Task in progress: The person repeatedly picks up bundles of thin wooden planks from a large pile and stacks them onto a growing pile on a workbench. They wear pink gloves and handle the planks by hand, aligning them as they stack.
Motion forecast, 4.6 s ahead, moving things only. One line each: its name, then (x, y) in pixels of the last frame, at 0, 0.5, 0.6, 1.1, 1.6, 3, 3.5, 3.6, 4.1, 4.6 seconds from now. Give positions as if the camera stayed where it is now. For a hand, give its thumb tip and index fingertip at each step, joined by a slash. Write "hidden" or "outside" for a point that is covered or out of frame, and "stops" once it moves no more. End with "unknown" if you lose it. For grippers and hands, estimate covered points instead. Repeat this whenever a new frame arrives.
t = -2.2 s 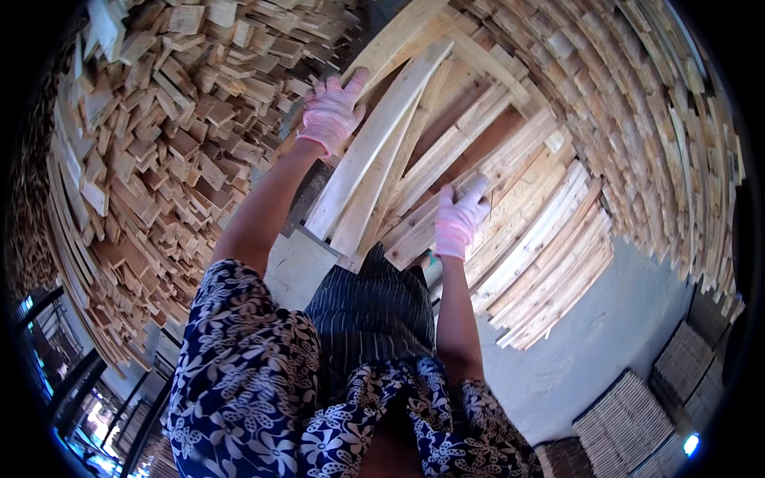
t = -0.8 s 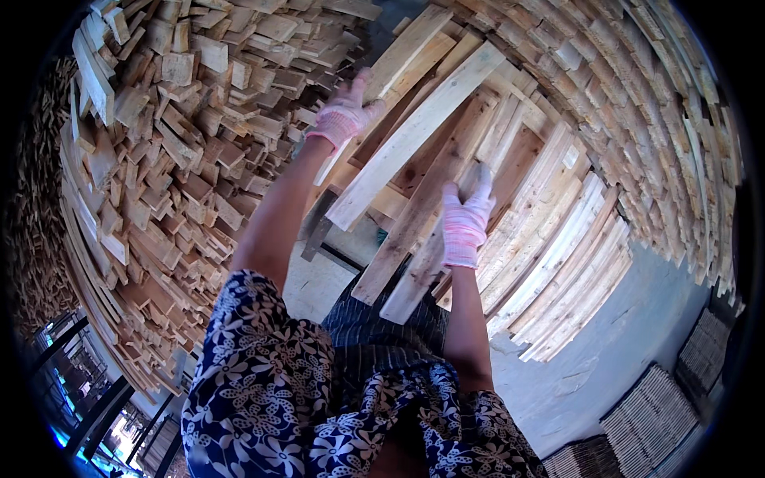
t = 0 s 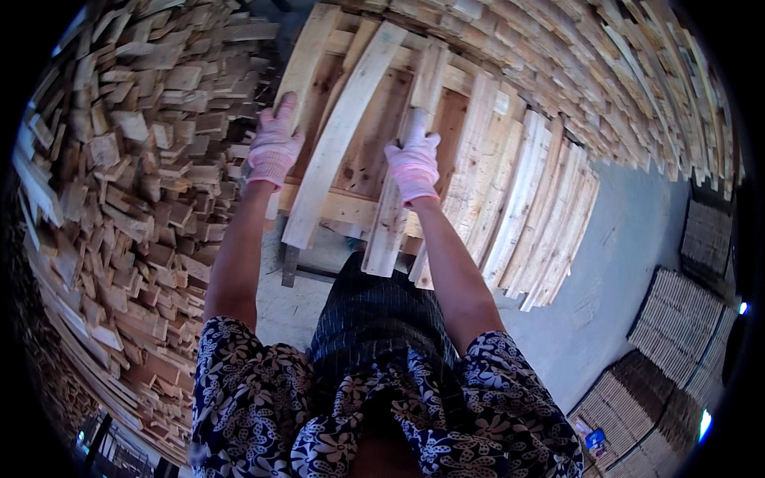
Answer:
yellowish wooden plank: (293, 93) (292, 107) (293, 103) (281, 131) (283, 123) hidden hidden hidden (280, 111) (280, 111)
wide whitish wooden plank: (335, 129) (335, 129) (317, 126) (303, 147) (312, 138) hidden hidden hidden (303, 127) (303, 127)
narrow pale wooden plank: (406, 155) (365, 143) (340, 135) (331, 140) stops
knotty wooden plank: (460, 173) (460, 173) (460, 173) (458, 185) (350, 144) hidden hidden hidden (358, 138) (358, 138)
long pale wooden plank: hidden hidden hidden hidden hidden (168, 348) (185, 221) (208, 154) (446, 128) (450, 147)
pair of thin wooden planks: hidden hidden hidden hidden hidden hidden (115, 400) (102, 383) (104, 372) (106, 380)
left hand: (301, 130)/(288, 94) (286, 111)/(270, 104) (290, 110)/(274, 103) (290, 108)/(270, 101) (304, 128)/(291, 113) (259, 362)/(242, 367) (137, 401)/(135, 410) (124, 376)/(125, 393) (125, 384)/(128, 377) (128, 384)/(130, 375)
right hand: (391, 145)/(421, 111) (362, 98)/(389, 81) (329, 97)/(360, 76) (457, 159)/(488, 136) (354, 104)/(385, 86) (192, 394)/(183, 357) (294, 332)/(246, 264) (310, 297)/(278, 224) (423, 199)/(457, 165) (432, 185)/(462, 148)

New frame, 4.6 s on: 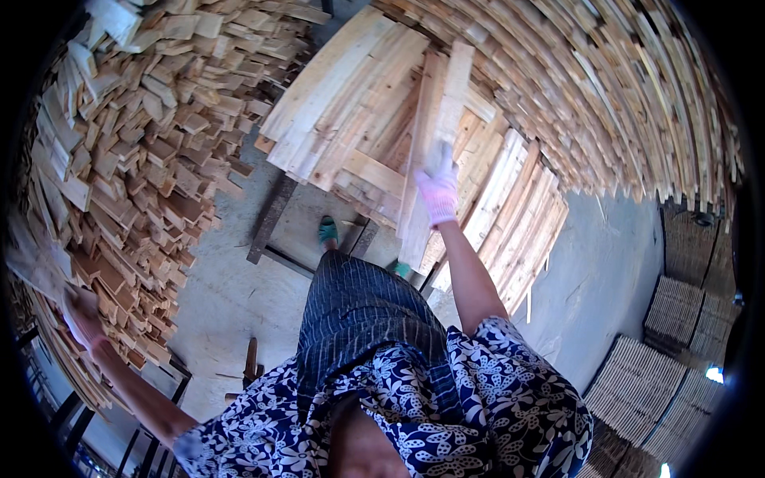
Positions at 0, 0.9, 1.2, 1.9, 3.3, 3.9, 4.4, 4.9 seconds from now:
long pale wooden plank: (439, 149) (528, 219) (530, 213) (572, 185) (557, 200) stops
pair of thin wooden planks: (45, 272) (396, 134) (388, 134) (382, 137) (434, 292) (439, 265) (450, 224) hidden
left hand: (65, 286)/(70, 281) (393, 232)/(370, 202) (401, 194)/(379, 167) (430, 153)/(402, 116) (463, 279)/(460, 274) (493, 287)/(492, 279) (396, 284)/(390, 282) (191, 332)/(187, 330)
right hand: (418, 169)/(451, 143) (489, 256)/(503, 232) (495, 243)/(510, 219) (523, 189)/(519, 165) (538, 235)/(539, 236) (484, 307)/(485, 278) (479, 265)/(481, 244) (368, 306)/(357, 293)

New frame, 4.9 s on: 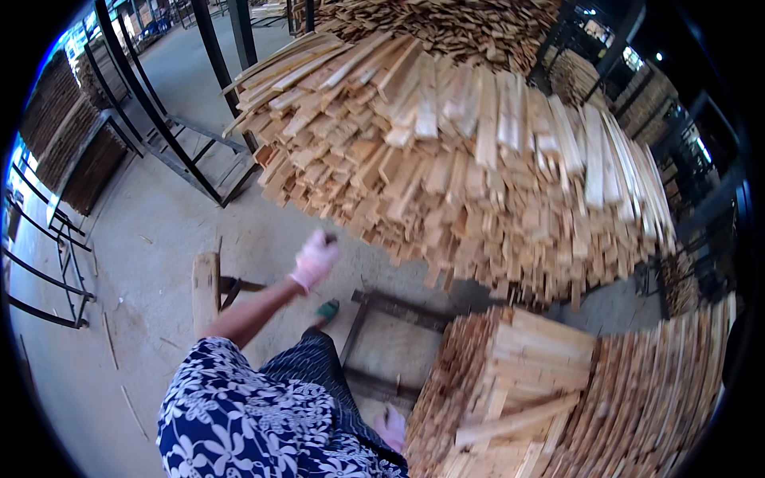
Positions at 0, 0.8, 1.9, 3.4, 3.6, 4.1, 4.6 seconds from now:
light wooden plank: (516, 421) (516, 421) (516, 421) (516, 421) (516, 421) (524, 398) (554, 353)
bundle of wooden planks: (377, 78) (356, 63) (336, 113) outside outside outside outside
left hand: (333, 246)/(330, 240) (334, 78)/(320, 87) (307, 107)/(330, 128) outside/(485, 475) (464, 475)/(480, 455) (499, 411)/(524, 390) (520, 364)/(543, 350)
right hand: (373, 421)/(383, 409) (339, 74)/(382, 79) (364, 122)/(365, 127) outside outside (491, 471)/outside (505, 415)/(519, 433)

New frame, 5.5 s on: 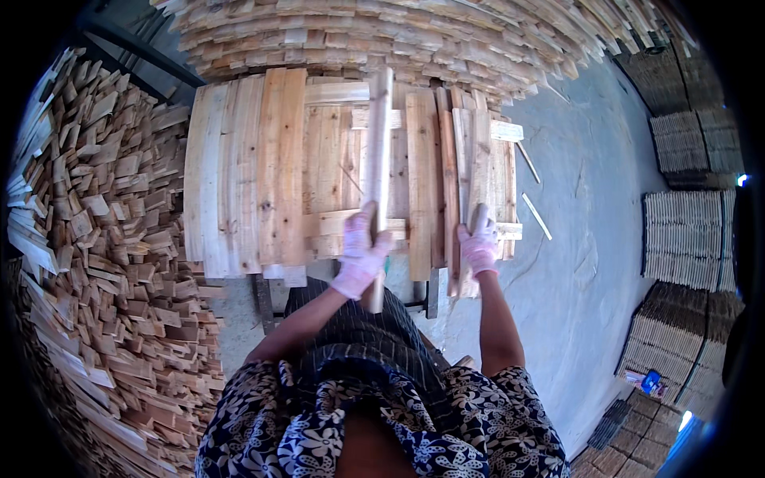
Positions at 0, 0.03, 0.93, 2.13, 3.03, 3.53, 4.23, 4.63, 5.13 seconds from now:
bundle of wooden planks: (457, 185) (457, 187) (432, 172) (456, 177) (454, 169) (456, 168) (456, 168) (456, 168) (456, 176)
left hand: (385, 233)/(369, 203) (401, 231)/(384, 203) (321, 203)/(307, 176) (462, 193)/(429, 177) (355, 196)/(337, 167) (366, 199)/(347, 171) (341, 218)/(324, 185) (332, 213)/(318, 181) (324, 212)/(310, 183)
right hand: (459, 227)/(483, 205) (457, 228)/(482, 206) (348, 185)/(368, 159) (467, 189)/(490, 176) (444, 198)/(461, 181) (377, 172)/(402, 146) (360, 176)/(371, 153) (363, 172)/(365, 153) (439, 163)/(466, 139)

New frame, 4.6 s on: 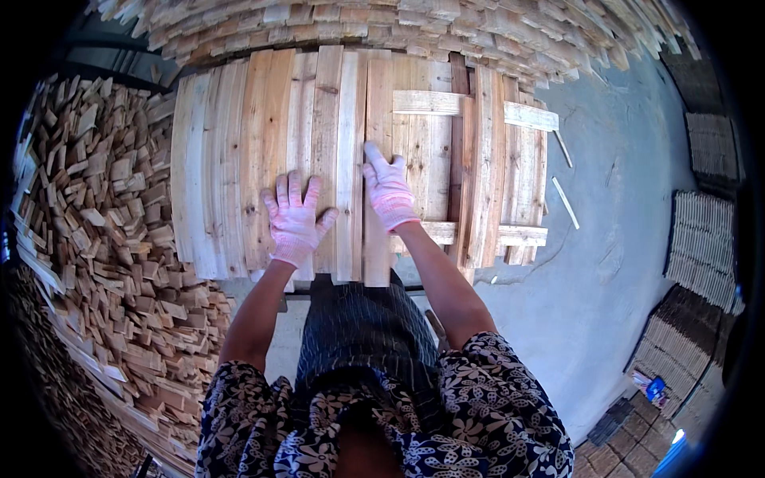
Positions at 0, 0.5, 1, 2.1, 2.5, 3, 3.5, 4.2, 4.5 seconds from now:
bundle of wooden planks: (476, 167) (474, 174) (472, 199) (410, 170) hidden hidden hidden hidden hidden
bundle of wooden planks: hidden hidden hidden hidden (146, 428) (148, 420) (184, 442) (186, 430) (218, 454)
left hand: (330, 212)/(313, 178) (322, 210)/(306, 179) (328, 212)/(311, 179) (350, 194)/(329, 167) (212, 376)/(207, 373) (183, 403)/(173, 419) (239, 427)/(225, 438) (195, 441)/(195, 423) (244, 458)/(236, 434)
right hand: (364, 167)/(368, 145) (456, 156)/(489, 129) (453, 213)/(486, 179) (433, 152)/(437, 131) (222, 375)/(208, 368) (167, 401)/(161, 396) (215, 423)/(206, 413) (187, 413)/(198, 402) (233, 428)/(241, 418)

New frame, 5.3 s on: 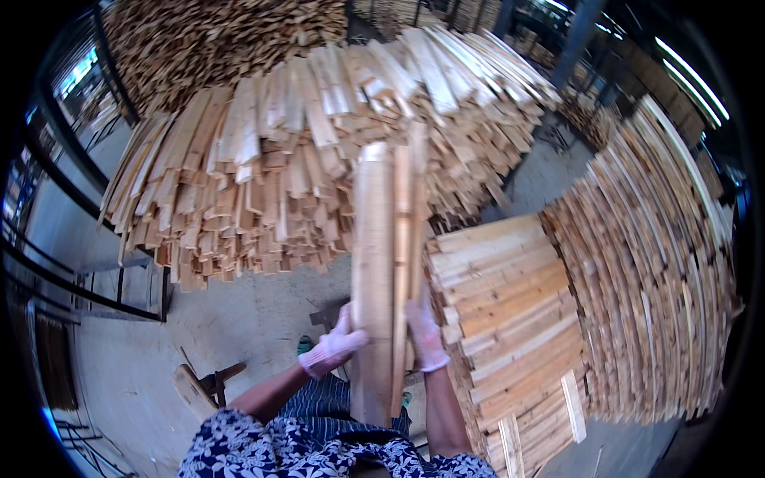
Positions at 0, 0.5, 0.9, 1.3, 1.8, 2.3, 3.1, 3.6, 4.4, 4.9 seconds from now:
bundle of wooden planks: (385, 281) (552, 419) (547, 417) (549, 413) (562, 410) (560, 400) (551, 411) (560, 417) (558, 408) (547, 396)
thin whitish wooden slats: hidden hidden hidden (527, 400) (507, 296) (509, 303) (516, 298) (516, 295) (501, 297) (502, 296)
left hand: (367, 336)/(356, 305) (541, 431)/(535, 408) (529, 423)/(523, 396) (533, 420)/(523, 409) (495, 321)/(493, 286) (489, 325)/(490, 299) (492, 325)/(490, 296) (489, 322)/(486, 293) (482, 320)/(482, 289) (496, 322)/(486, 294)
right hand: (409, 301)/(417, 282) (545, 434)/(538, 431) (527, 440)/(535, 444) (516, 446)/(518, 451) (514, 431)/(531, 434) (509, 398)/(520, 403) (504, 426)/(531, 433) (517, 428)/(540, 433) (534, 411)/(548, 415) (539, 399)/(547, 399)

